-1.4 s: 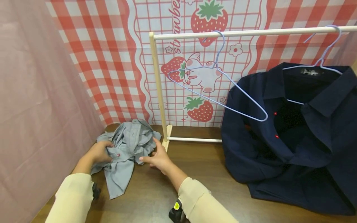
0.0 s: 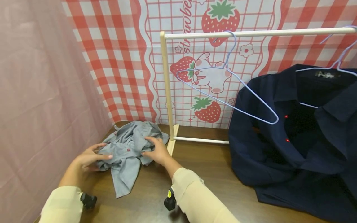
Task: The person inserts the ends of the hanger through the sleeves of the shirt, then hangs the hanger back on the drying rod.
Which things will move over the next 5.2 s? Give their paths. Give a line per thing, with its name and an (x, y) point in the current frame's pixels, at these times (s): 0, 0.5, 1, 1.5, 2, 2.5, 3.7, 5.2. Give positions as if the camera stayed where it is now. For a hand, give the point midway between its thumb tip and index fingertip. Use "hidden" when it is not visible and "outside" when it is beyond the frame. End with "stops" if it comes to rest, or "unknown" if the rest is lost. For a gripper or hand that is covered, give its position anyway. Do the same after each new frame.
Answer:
gray button-up shirt: (129, 151) (130, 151) (129, 150) (127, 151) (130, 154) (131, 155) (143, 154) (197, 156)
left hand: (114, 150) (117, 148) (109, 144) (108, 144) (107, 144) (107, 144) (117, 139) (169, 138)
right hand: (147, 145) (153, 146) (154, 144) (152, 144) (156, 143) (156, 142) (172, 141) (232, 148)

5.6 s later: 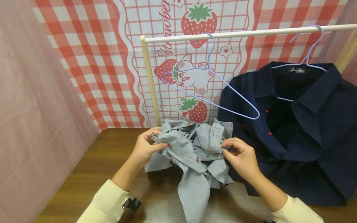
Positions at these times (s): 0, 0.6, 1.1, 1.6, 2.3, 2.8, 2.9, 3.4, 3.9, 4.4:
gray button-up shirt: (193, 157) (196, 165) stops
left hand: (168, 140) (171, 152) (167, 159) (167, 159) (177, 140) (190, 137) (188, 137) (174, 131) (155, 134) (151, 146)
right hand: (226, 149) (231, 159) (230, 165) (230, 165) (230, 142) (225, 136) (225, 136) (235, 133) (240, 141) (239, 146)

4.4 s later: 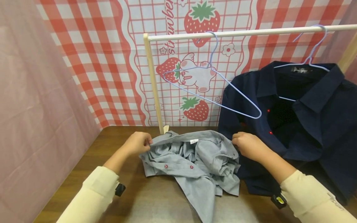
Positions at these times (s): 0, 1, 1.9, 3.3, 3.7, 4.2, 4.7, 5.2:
gray button-up shirt: (195, 164) (195, 163) (193, 165) (192, 163) (193, 163) (193, 162) (193, 161) (192, 157)
left hand: (153, 144) (160, 137) (161, 152) (174, 156) (174, 156) (164, 151) (159, 145) (153, 125)
right hand: (240, 145) (238, 136) (219, 162) (213, 156) (215, 155) (223, 145) (229, 139) (244, 125)

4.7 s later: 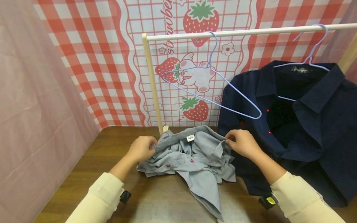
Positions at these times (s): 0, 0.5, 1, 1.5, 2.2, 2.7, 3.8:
left hand: (159, 146) (152, 126) (154, 127) (156, 131) (159, 129) stops
right hand: (229, 139) (244, 125) (256, 124) (251, 135) (255, 117) (246, 94) (239, 86)

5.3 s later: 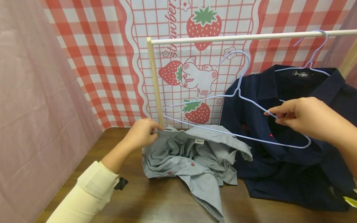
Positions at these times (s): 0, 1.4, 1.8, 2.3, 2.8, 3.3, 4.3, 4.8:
light blue wire hanger: (237, 116) (214, 154) (205, 151) (199, 146) (198, 145) (196, 145) (193, 145) (193, 142)
left hand: (163, 131) (171, 128) (177, 133) (189, 147) (186, 137) (188, 131) (185, 128) (185, 125)
right hand: (275, 117) (240, 155) (231, 151) (228, 145) (230, 143) (229, 144) (245, 146) (238, 152)

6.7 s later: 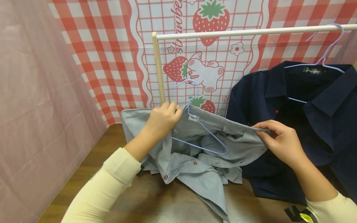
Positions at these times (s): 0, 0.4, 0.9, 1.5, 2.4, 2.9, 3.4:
light blue wire hanger: (182, 128) (181, 127) (184, 126) (180, 125) (172, 128) (170, 126) (178, 125)
left hand: (179, 108) (175, 109) (171, 111) (170, 111) (160, 115) (159, 114) (165, 113)
right hand: (258, 131) (250, 139) (229, 147) (231, 131) (251, 126) (247, 140) (227, 148)

